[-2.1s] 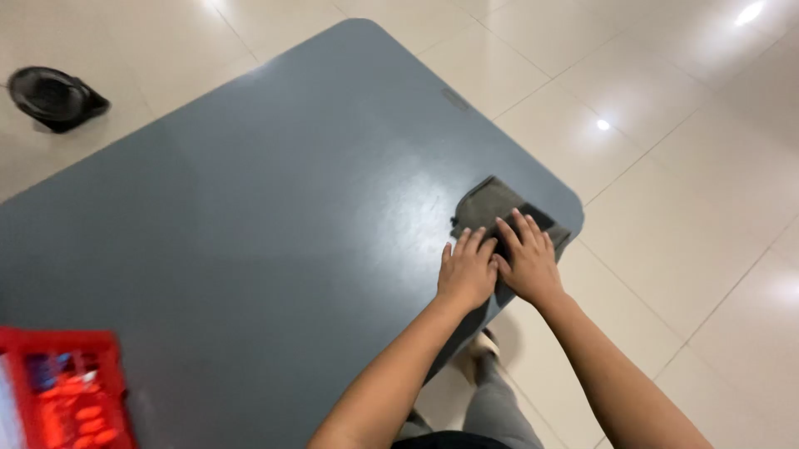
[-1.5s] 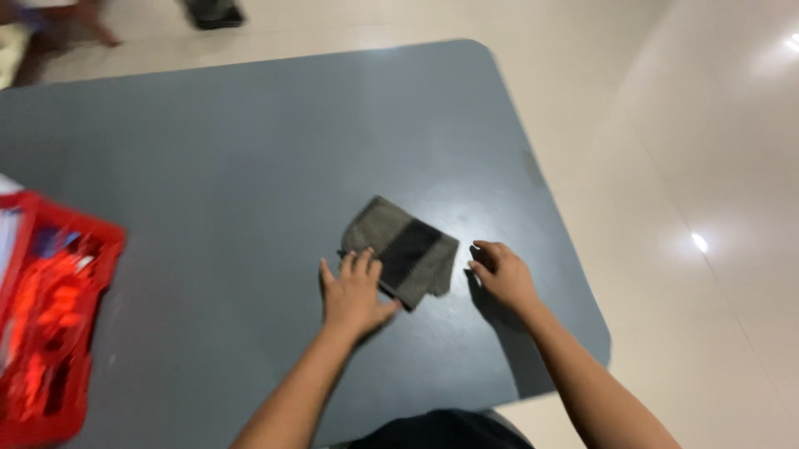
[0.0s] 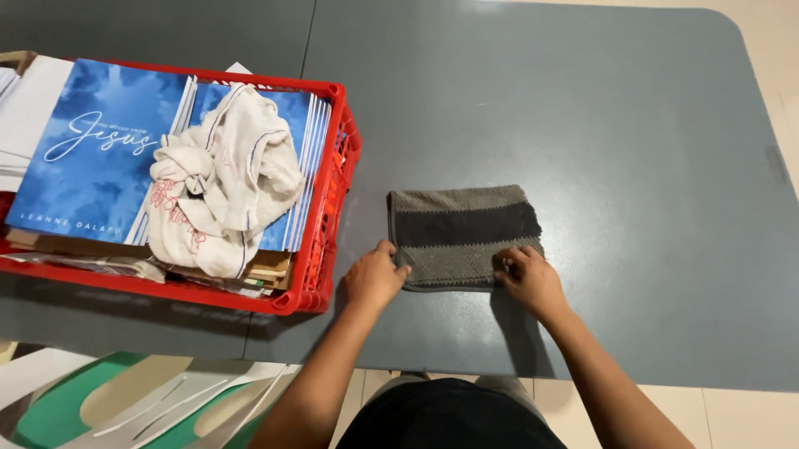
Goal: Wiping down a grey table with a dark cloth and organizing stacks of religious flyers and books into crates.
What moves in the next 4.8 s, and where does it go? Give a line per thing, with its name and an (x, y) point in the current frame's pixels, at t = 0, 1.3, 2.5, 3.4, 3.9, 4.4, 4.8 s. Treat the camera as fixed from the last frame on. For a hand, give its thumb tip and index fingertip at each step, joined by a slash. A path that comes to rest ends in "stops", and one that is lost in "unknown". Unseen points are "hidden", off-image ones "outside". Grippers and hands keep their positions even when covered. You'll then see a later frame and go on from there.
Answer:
dark grey striped cloth: (463, 237) (448, 248) (445, 250) (444, 243) (430, 226) (539, 190) (443, 243)
left hand: (409, 267)/(391, 254) (381, 260)/(387, 261) (415, 257)/(389, 224) (417, 281)/(421, 259) (402, 227)/(387, 202) (402, 233)/(390, 208) (395, 221)/(383, 197)
right hand: (497, 273)/(499, 258) (498, 274)/(505, 276) (460, 250)/(468, 192) (505, 284)/(491, 266) (463, 226)/(469, 195) (509, 192)/(529, 166) (403, 273)/(402, 231)

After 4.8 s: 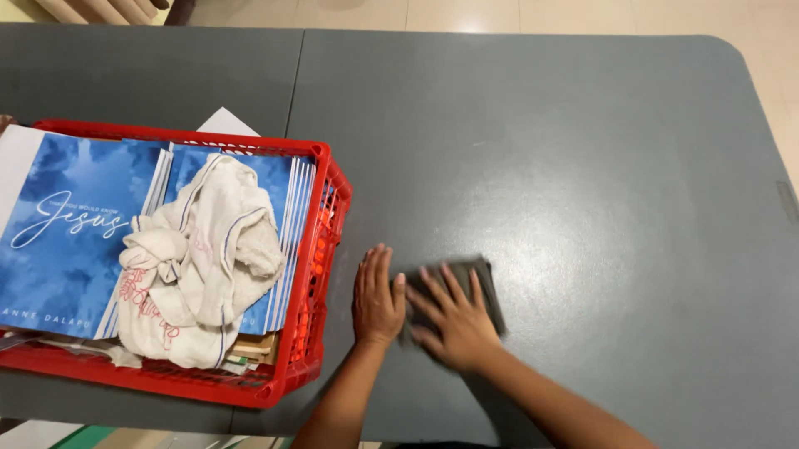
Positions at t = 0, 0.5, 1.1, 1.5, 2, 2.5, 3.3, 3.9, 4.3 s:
dark grey striped cloth: (454, 299) (565, 236) (587, 275) (638, 313) (584, 260) (561, 225) (540, 204) (495, 198) (472, 302)
left hand: (401, 274)/(386, 248) (402, 272)/(387, 246) (591, 328)/(574, 281) (667, 332)/(633, 290) (614, 258)/(574, 230) (577, 214)/(548, 193) (558, 191)/(526, 184) (476, 222)/(460, 229) (463, 362)/(448, 360)
right hand: (412, 334)/(409, 288) (517, 240)/(543, 207) (561, 313)/(550, 272) (622, 361)/(601, 307) (592, 300)/(558, 260) (566, 259)/(535, 225) (564, 229)/(524, 216) (520, 231)/(479, 229) (513, 315)/(480, 337)

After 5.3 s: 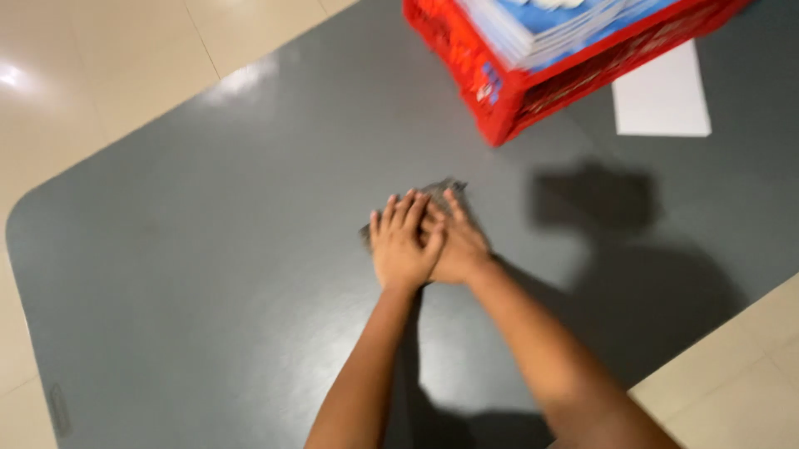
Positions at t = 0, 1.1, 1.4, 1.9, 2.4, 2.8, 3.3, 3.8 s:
dark grey striped cloth: (422, 224) (760, 319) outside outside (704, 218) (679, 304) (673, 322) (679, 333)
left hand: (441, 226)/(422, 195) (791, 336)/outside outside outside (718, 214)/(692, 191) (702, 301)/(662, 288) (687, 323)/(664, 314) (707, 328)/(666, 325)
right hand: (412, 268)/(400, 221) (713, 329)/(751, 297) outside (797, 266)/outside (695, 257)/(664, 212) (689, 339)/(642, 307) (661, 337)/(633, 317) (676, 346)/(647, 331)

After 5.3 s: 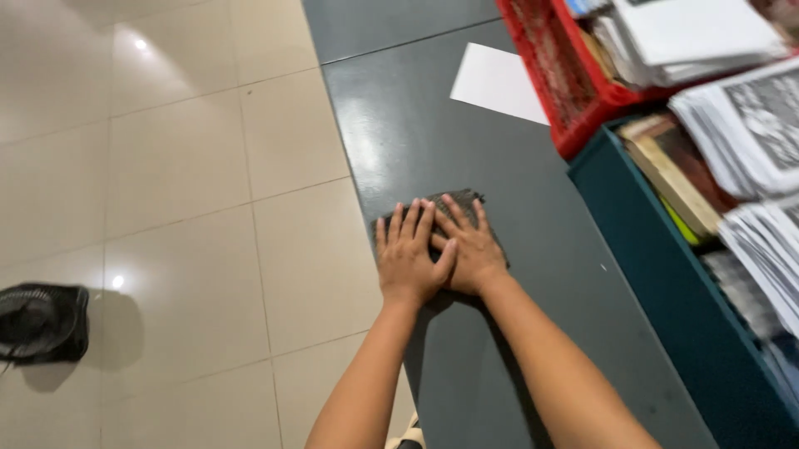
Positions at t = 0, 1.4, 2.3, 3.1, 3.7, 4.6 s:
dark grey striped cloth: (439, 234) (521, 361) (581, 291) (568, 320) (556, 381) (479, 210)
left hand: (453, 240)/(427, 199) (542, 386)/(521, 319) (600, 299)/(586, 241) (594, 338)/(570, 273) (573, 404)/(564, 337) (481, 211)/(457, 174)
right hand: (431, 266)/(419, 219) (500, 379)/(509, 323) (545, 308)/(568, 254) (542, 338)/(553, 284) (524, 398)/(548, 344) (468, 226)/(464, 185)

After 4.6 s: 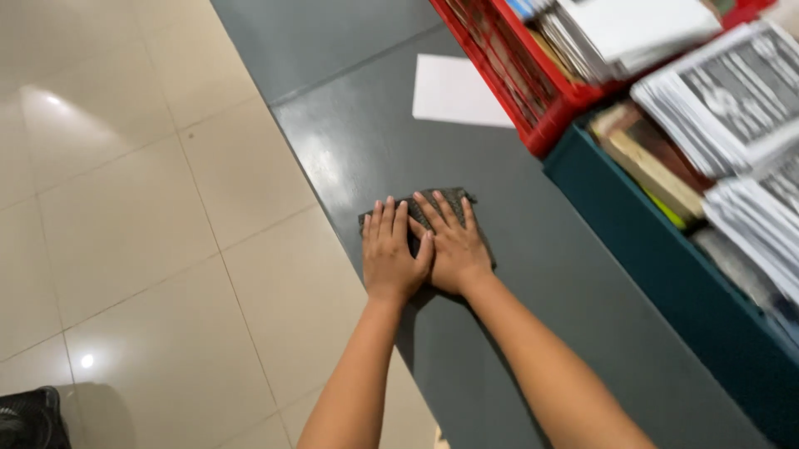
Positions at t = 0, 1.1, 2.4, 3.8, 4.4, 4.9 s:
dark grey striped cloth: (424, 232) (379, 102) (398, 103) (452, 172) (397, 138) (404, 174)
left hand: (426, 233)/(397, 201) (383, 104)/(357, 79) (401, 104)/(390, 76) (461, 185)/(490, 159) (404, 154)/(431, 130) (412, 194)/(456, 187)
right hand: (417, 249)/(406, 210) (371, 125)/(364, 88) (381, 119)/(392, 83) (436, 176)/(481, 166) (382, 141)/(425, 134) (405, 177)/(441, 184)

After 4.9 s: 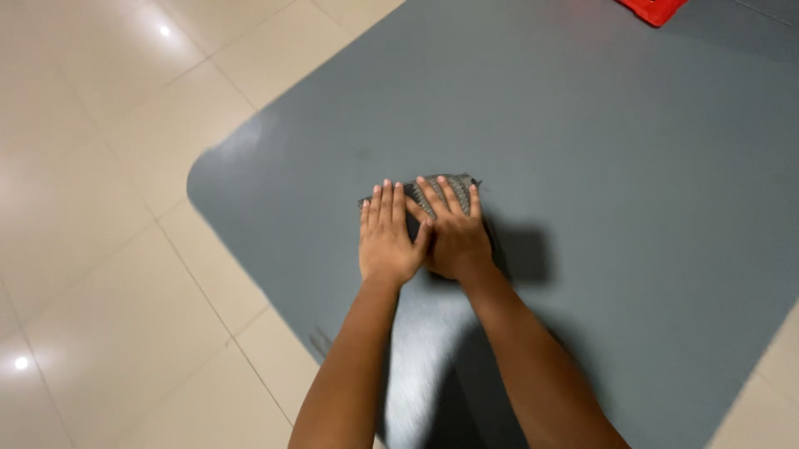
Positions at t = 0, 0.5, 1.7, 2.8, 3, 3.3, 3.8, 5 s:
dark grey striped cloth: (424, 217) (390, 122) (403, 79) (433, 105) (442, 104) (430, 104) outside (427, 48)
red plastic crate of books: (652, 11) (652, 11) (652, 11) (652, 11) (652, 11) (652, 11) (568, 14) (538, 21)
left hand: (428, 218)/(394, 182) (400, 136)/(374, 97) (425, 103)/(433, 67) (427, 126)/(465, 102) (438, 123)/(477, 102) (428, 120)/(465, 106) outside (446, 52)/(472, 43)
right hand: (409, 245)/(403, 191) (385, 153)/(385, 107) (400, 108)/(430, 81) (424, 119)/(464, 113) (437, 115)/(476, 112) (427, 126)/(464, 121) (436, 23)/(456, 36) (451, 97)/(458, 95)

